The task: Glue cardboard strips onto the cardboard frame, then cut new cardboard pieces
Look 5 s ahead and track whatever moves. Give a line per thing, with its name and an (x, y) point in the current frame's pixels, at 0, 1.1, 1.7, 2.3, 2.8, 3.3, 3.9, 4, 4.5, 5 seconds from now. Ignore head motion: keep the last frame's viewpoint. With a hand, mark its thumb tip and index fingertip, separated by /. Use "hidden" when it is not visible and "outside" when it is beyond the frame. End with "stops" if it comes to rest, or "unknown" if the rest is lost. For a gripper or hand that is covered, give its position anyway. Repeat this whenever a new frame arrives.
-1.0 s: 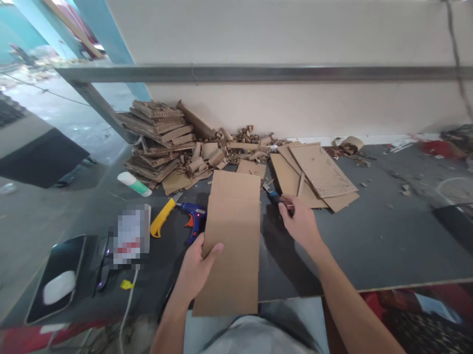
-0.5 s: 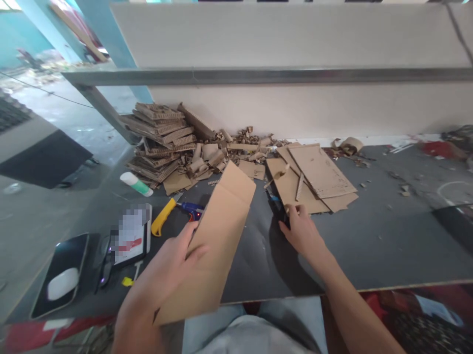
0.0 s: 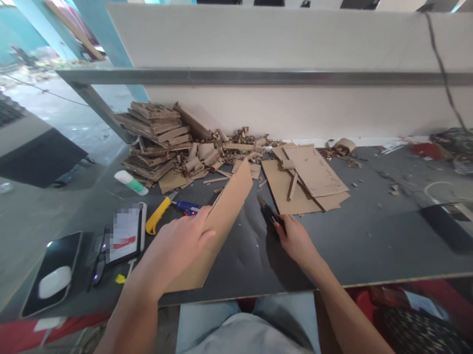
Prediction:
blue and black utility knife: (271, 216) (254, 226) (244, 225) (242, 226) (241, 228) (242, 230) (239, 230) (239, 228) (242, 236) (244, 235)
large cardboard sheet: (212, 229) (221, 220) (223, 222) stops
left hand: (207, 235)/(206, 217) (208, 228)/(202, 232) (209, 230)/(203, 237) (211, 233)/(203, 242) (212, 233)/(205, 243) (215, 232)/(206, 243) (215, 230)/(205, 242) (214, 229)/(204, 241) (215, 230)/(205, 243) (215, 234)/(208, 245)
right hand: (278, 222)/(277, 221) (253, 235)/(257, 246) (243, 234)/(245, 235) (241, 237)/(243, 240) (241, 238)/(244, 247) (241, 240)/(246, 250) (237, 238)/(243, 249) (236, 238)/(242, 249) (241, 245)/(246, 257) (243, 244)/(247, 257)

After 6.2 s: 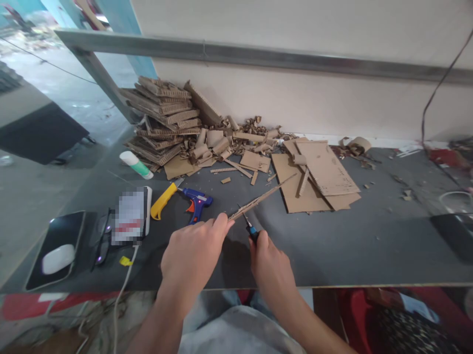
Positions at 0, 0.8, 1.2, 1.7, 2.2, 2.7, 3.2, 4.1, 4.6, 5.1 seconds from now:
blue and black utility knife: (252, 232) (252, 228) (251, 225) (249, 222) (249, 221) (246, 217) (247, 215) (249, 228) (248, 222) (247, 223)
large cardboard sheet: (236, 214) (237, 220) (237, 228) (233, 223) (231, 229) (232, 242) (232, 250) (231, 234) (229, 226) (225, 227)
left hand: (227, 224)/(216, 235) (227, 224)/(216, 227) (225, 226)/(218, 225) (222, 220)/(212, 218) (244, 200)/(236, 204) (246, 203)/(237, 206) (245, 204)/(239, 202) (245, 203)/(235, 202) (241, 196)/(234, 196) (238, 198)/(232, 195)
right hand: (252, 242)/(255, 250) (252, 238)/(256, 246) (253, 236)/(257, 242) (250, 232)/(254, 238) (250, 232)/(253, 237) (247, 227)/(250, 230) (248, 228)/(251, 229) (252, 237)/(255, 240) (250, 232)/(254, 235) (251, 231)/(254, 233)

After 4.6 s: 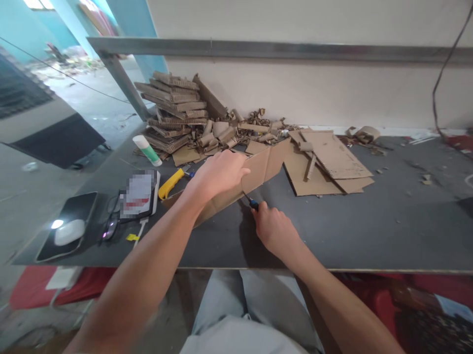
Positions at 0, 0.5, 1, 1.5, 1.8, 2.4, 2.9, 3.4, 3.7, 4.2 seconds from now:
blue and black utility knife: (253, 204) (252, 205) (252, 207) (302, 184) (289, 170) (296, 172) (285, 176) (287, 176) (289, 175) (288, 170)
large cardboard sheet: (233, 185) (231, 187) (214, 98) (255, 190) (253, 225) (250, 216) stops
rectangular cardboard piece: hidden hidden hidden hidden (260, 158) (269, 153) (249, 172) (249, 155) (245, 164) (232, 169)
left hand: (246, 171)/(238, 173) (243, 174)/(237, 172) (221, 91)/(203, 82) (244, 172)/(247, 169) (255, 187)/(249, 180) (236, 183)/(231, 172) (242, 176)/(234, 171) (237, 168)/(231, 170) (222, 162)/(215, 161) (223, 162)/(206, 154)
right hand: (256, 212)/(260, 217) (257, 213)/(260, 216) (258, 216)/(260, 221) (291, 175)/(294, 182) (274, 169)/(284, 173) (283, 168)/(292, 172) (272, 180)/(281, 181) (277, 172)/(279, 179) (284, 170)/(286, 171) (283, 169)/(284, 171)

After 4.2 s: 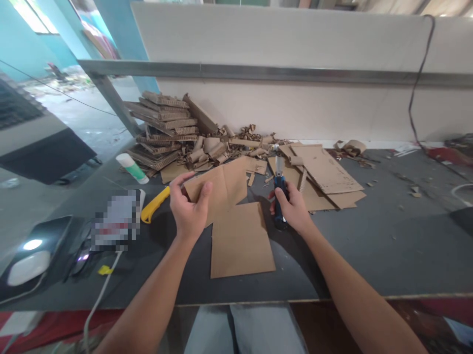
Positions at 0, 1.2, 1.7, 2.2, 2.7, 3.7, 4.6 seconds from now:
blue and black utility knife: (279, 189) (248, 192) (248, 192) (247, 194) (249, 193) (247, 191) (251, 194)
rectangular cardboard piece: (220, 190) (230, 187) (230, 188) (230, 187) (231, 187) (233, 188) (235, 192)
left hand: (210, 183)/(192, 175) (220, 190)/(209, 200) (215, 189)/(212, 200) (215, 188)/(214, 199) (217, 189)/(214, 197) (222, 191)/(213, 201) (227, 195)/(215, 207)
right hand: (274, 188)/(276, 189) (247, 202)/(252, 208) (249, 203)/(254, 210) (248, 205)/(252, 211) stops

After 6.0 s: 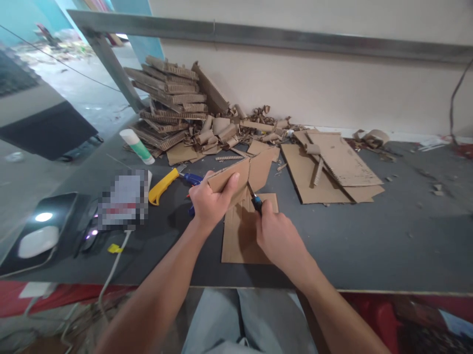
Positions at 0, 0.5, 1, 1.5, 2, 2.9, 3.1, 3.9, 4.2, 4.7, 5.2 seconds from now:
blue and black utility knife: (256, 202) (256, 211) (264, 206) (267, 232) (313, 206) (324, 204) (307, 191) (294, 183) (297, 184) (290, 189) (290, 189)
rectangular cardboard piece: (246, 175) (247, 176) (262, 180) (225, 136) (257, 194) (299, 188) (283, 177) (274, 176) (271, 176) (260, 178) (255, 183)
left hand: (236, 176)/(228, 182) (236, 175)/(227, 182) (252, 181)/(232, 195) (224, 122)/(205, 116) (249, 174)/(239, 168) (288, 213)/(281, 207) (275, 205)/(263, 192) (258, 197)/(259, 198) (265, 200)/(259, 199) (269, 199)/(265, 199) (268, 200)/(267, 201)
right hand: (259, 216)/(262, 219) (262, 222)/(263, 227) (269, 219)/(270, 222) (273, 245)/(273, 248) (295, 209)/(300, 212) (304, 205)/(304, 207) (290, 190)/(289, 190) (278, 188)/(281, 189) (278, 201)/(286, 191) (273, 196)/(279, 200) (275, 194)/(282, 200)

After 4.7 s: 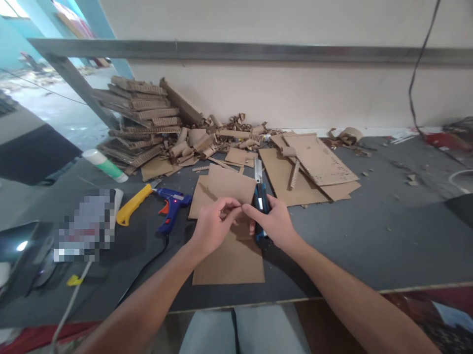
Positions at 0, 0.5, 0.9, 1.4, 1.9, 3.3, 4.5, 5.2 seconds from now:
blue and black utility knife: (260, 197) (261, 197) (262, 195) (288, 184) (295, 181) (294, 182) (298, 179) (272, 201)
large cardboard sheet: (229, 250) (229, 250) (229, 250) (229, 250) (229, 250) (236, 242) (219, 198) (215, 201)
rectangular cardboard piece: (231, 188) (226, 194) (226, 194) (254, 166) (261, 163) (264, 158) (265, 162) (247, 200)
small cardboard piece: (202, 199) (202, 199) (202, 199) (202, 199) (202, 199) (219, 209) (203, 182) (204, 189)
left hand: (241, 209)/(239, 209) (241, 210)/(241, 210) (235, 210)/(242, 215) (208, 230)/(211, 238) (188, 301)/(202, 276) (231, 288)/(242, 229) (244, 221)/(245, 198) (210, 175)/(208, 174)
right hand: (241, 206)/(252, 209) (245, 203)/(256, 209) (244, 205)/(258, 208) (271, 183)/(282, 188) (278, 178)/(286, 183) (282, 176)/(284, 181) (284, 175)/(290, 181) (266, 221)/(269, 215)

